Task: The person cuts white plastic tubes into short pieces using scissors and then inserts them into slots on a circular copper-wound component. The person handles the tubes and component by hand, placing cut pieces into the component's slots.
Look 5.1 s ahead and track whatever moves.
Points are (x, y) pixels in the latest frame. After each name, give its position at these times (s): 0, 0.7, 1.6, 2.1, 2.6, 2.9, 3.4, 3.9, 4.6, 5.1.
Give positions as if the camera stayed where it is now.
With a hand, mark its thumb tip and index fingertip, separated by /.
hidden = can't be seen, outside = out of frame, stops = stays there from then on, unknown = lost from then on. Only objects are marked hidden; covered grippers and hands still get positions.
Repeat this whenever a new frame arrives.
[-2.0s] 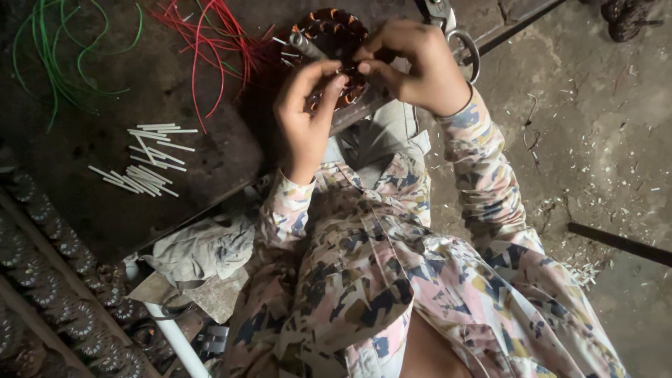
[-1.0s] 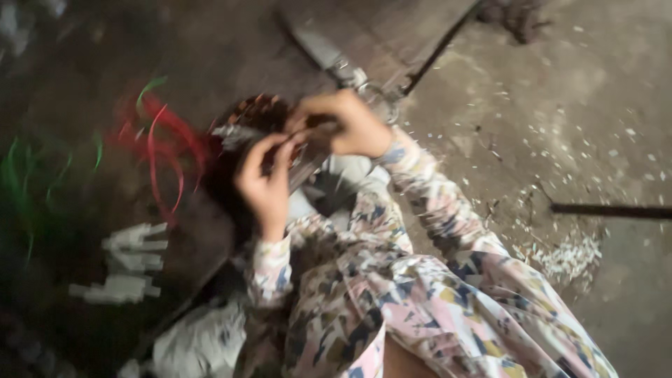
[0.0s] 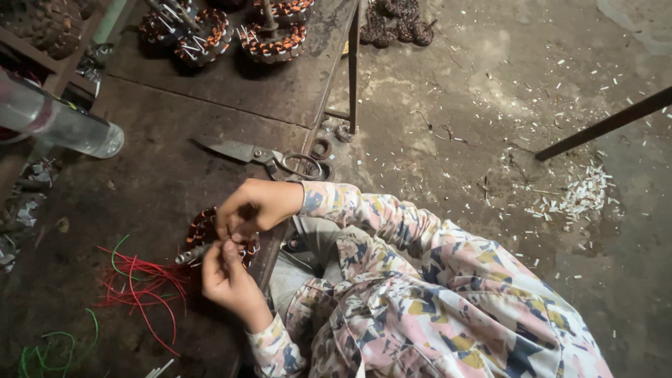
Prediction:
right hand: (240, 239)/(227, 238) (234, 244)/(225, 236) (247, 241)/(237, 233) (243, 243)/(236, 225) (267, 240)/(241, 233) (263, 241)/(237, 232) (257, 243)/(239, 233) (255, 251)/(241, 233) (258, 245)/(238, 232) (257, 243)/(238, 230)

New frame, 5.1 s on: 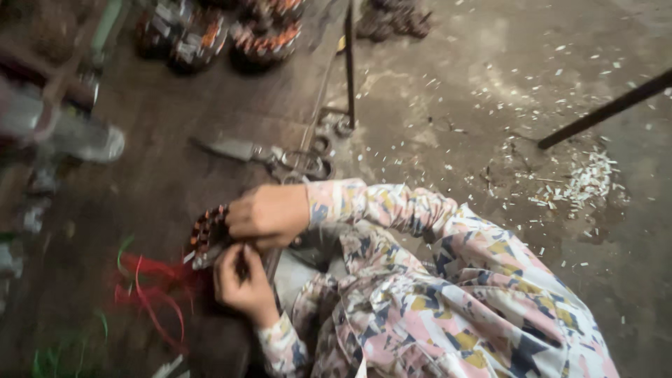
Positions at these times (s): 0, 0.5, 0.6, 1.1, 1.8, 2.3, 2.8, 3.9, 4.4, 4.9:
left hand: (243, 247)/(238, 246) (229, 269)/(213, 266) (226, 272)/(212, 271) (221, 271)/(208, 273) (220, 270)/(210, 271) (219, 272)/(209, 269) stops
right hand: (261, 249)/(242, 237) (240, 243)/(226, 242) (239, 249)/(226, 248) (225, 258)/(218, 256) (225, 251)/(219, 249) (228, 258)/(217, 257) (225, 254)/(211, 254) (223, 253)/(216, 254) (224, 253)/(215, 256) (225, 255)/(222, 258)

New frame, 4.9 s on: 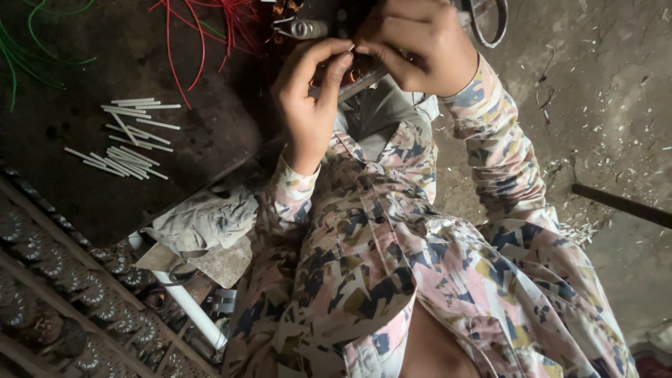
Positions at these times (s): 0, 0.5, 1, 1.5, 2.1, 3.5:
left hand: (344, 54)/(343, 45) (339, 57)/(333, 46) (340, 58)/(335, 46) (341, 58)/(336, 40) (340, 55)/(336, 38) (341, 59)/(331, 38)

